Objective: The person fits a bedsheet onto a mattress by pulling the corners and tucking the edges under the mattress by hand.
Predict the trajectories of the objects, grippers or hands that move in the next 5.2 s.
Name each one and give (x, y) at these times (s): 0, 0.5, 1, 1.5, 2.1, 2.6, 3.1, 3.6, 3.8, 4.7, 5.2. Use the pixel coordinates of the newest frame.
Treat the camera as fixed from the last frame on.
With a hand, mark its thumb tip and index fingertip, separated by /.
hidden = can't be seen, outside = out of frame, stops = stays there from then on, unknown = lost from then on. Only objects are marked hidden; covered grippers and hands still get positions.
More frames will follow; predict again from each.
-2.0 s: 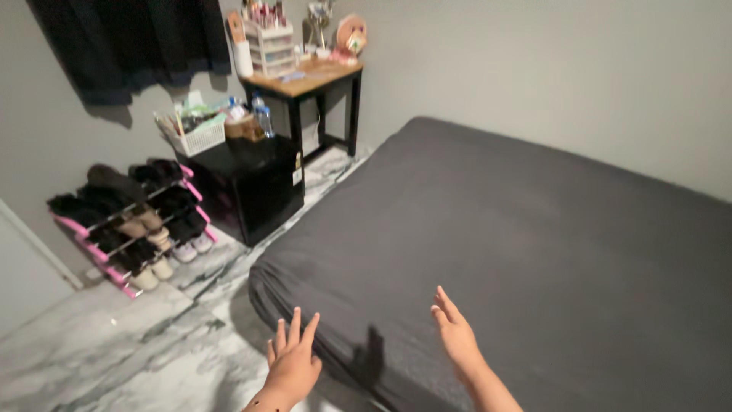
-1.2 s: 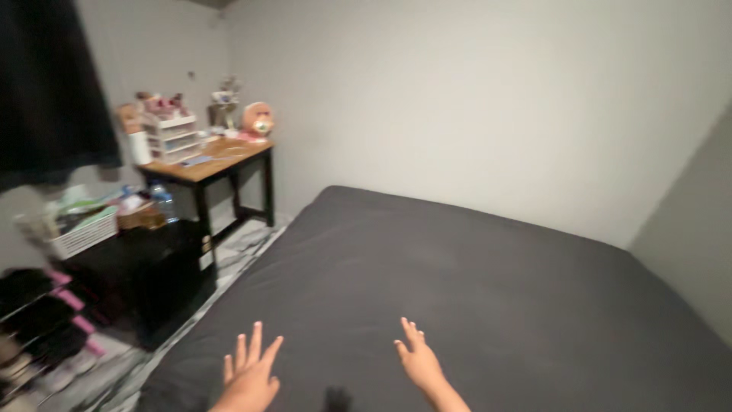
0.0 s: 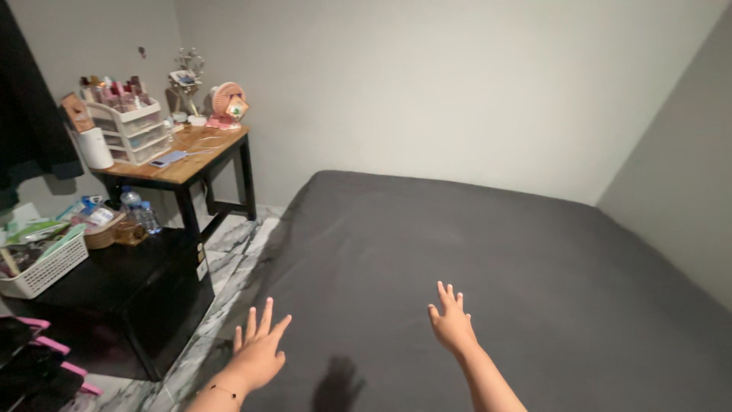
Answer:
dark gray floral bedsheet: (463, 280) (463, 280) (463, 280) (463, 280) (463, 280) (463, 280) (269, 381) (275, 397) (279, 400) (282, 399) (291, 380)
left hand: (278, 358)/(289, 318) (217, 330)/(236, 296) (219, 331)/(245, 302) (197, 341)/(228, 322) (151, 385)/(181, 372) outside outside outside outside outside outside
right hand: (431, 307)/(441, 283) (378, 302)/(397, 279) (368, 340)/(392, 317) (313, 383)/(344, 362) outside outside outside outside outside outside outside

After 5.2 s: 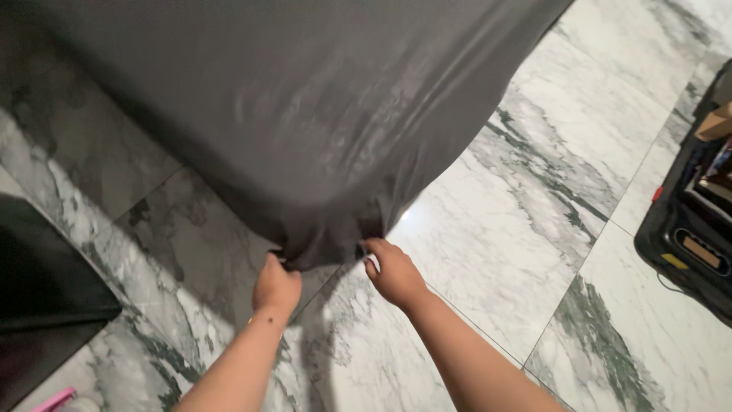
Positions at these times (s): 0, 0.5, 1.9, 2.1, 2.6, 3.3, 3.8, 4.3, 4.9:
dark gray floral bedsheet: (303, 97) (307, 17) (307, 17) (307, 17) (340, 76) (339, 92) (341, 103) (351, 92) (359, 88)
left hand: (293, 268)/(280, 255) (348, 222)/(342, 205) (454, 172)/(449, 172) (450, 172)/(445, 177) (425, 167)/(421, 177) (416, 190)/(415, 189) (416, 189)/(421, 194) (420, 129)/(423, 120) (411, 123)/(414, 120)
right hand: (367, 260)/(365, 240) (460, 235)/(451, 227) (536, 136)/(532, 133) (512, 129)/(512, 125) (480, 127)/(474, 121) (472, 120)/(467, 122) (452, 138)/(456, 146) (467, 111)/(445, 110) (462, 95)/(440, 101)

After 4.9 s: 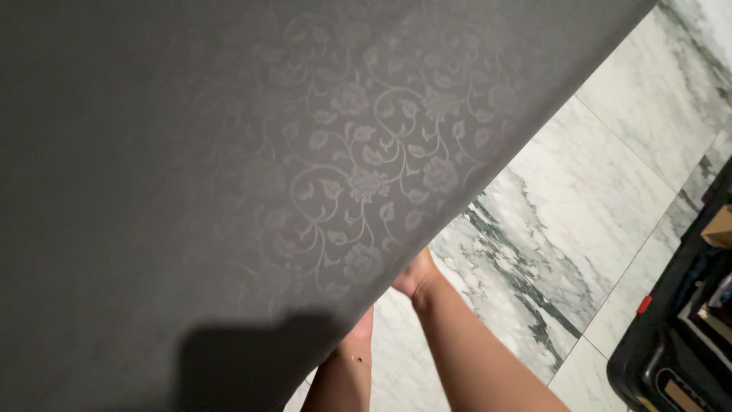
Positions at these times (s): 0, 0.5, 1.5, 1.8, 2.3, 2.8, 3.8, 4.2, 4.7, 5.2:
dark gray floral bedsheet: (252, 172) (253, 126) (253, 126) outside outside outside outside (378, 3) (378, 1) (345, 6)
left hand: (310, 260)/(325, 239) (388, 299)/(371, 289) (482, 214)/(498, 185) (485, 156)/(520, 134) (607, 67)/(628, 43) outside outside outside outside (558, 30)/outside
right hand: (398, 213)/(366, 216) (477, 208)/(481, 196) (559, 180)/(544, 176) (533, 139)/(510, 137) (523, 121)/(483, 120) (521, 103)/(498, 94) (552, 71)/(529, 68) (550, 55)/(528, 50) (526, 105)/(505, 99) (483, 157)/(455, 149)

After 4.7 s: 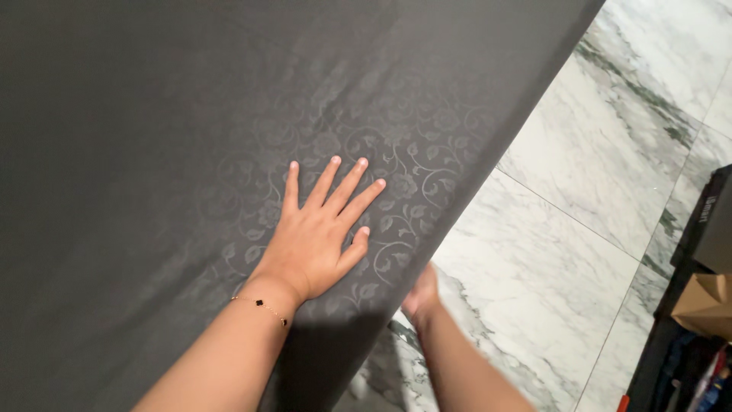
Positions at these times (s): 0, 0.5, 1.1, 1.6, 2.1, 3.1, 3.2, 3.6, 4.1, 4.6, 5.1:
dark gray floral bedsheet: (240, 177) (171, 224) (79, 330) outside outside outside outside outside outside outside outside
left hand: (363, 232)/(380, 180) (303, 332)/(320, 273) outside outside outside outside outside outside outside outside outside
right hand: (412, 249)/(391, 244) (357, 339)/(331, 330) (320, 390)/(300, 376) outside/(275, 406) outside outside outside outside outside outside outside

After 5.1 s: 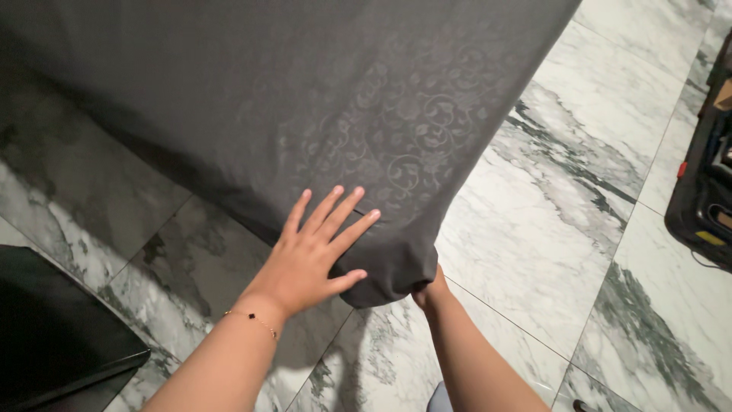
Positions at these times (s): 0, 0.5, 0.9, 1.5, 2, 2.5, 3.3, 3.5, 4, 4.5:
dark gray floral bedsheet: (320, 109) (316, 106) (321, 138) (318, 131) (321, 123) (327, 145) (342, 163) (344, 166) (346, 152) (347, 148)
left hand: (368, 277)/(379, 212) (340, 279)/(368, 226) (338, 274)/(362, 237) (337, 282)/(363, 243) (349, 270)/(361, 236) (358, 302)/(331, 271) (344, 264)/(348, 254) (338, 262)/(346, 251) (324, 242)/(337, 233) (308, 240)/(325, 228)
right hand: (413, 237)/(399, 227) (398, 271)/(404, 263) (388, 254)/(390, 250) (407, 219)/(381, 223) (387, 254)/(390, 241) (378, 262)/(375, 251) (378, 260)/(377, 250) (382, 256)/(376, 254) (372, 249)/(367, 242) (390, 250)/(380, 250)

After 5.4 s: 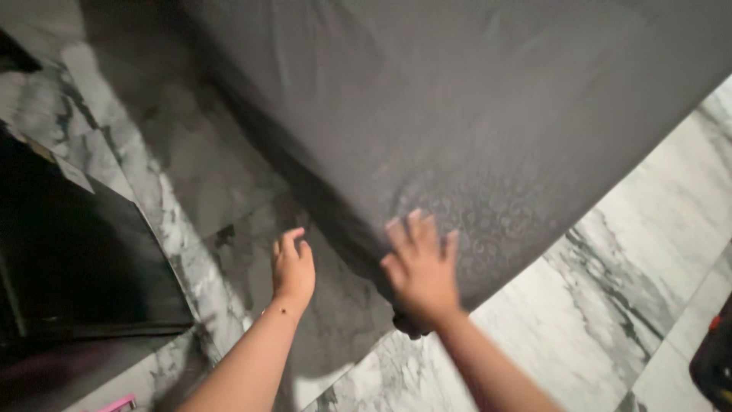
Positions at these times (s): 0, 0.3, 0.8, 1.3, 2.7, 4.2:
dark gray floral bedsheet: (457, 120) (457, 120) (457, 120) (457, 120) (427, 187) (406, 181)
left hand: (301, 242)/(297, 230) (268, 252)/(268, 238) (218, 208)/(226, 197) (271, 163)/(274, 151) (338, 248)/(329, 234) (337, 165)/(355, 137)
right hand: (392, 262)/(399, 227) (361, 268)/(350, 251) (422, 162)/(425, 127) (318, 191)/(317, 160) (367, 274)/(367, 268) (383, 261)/(376, 243)

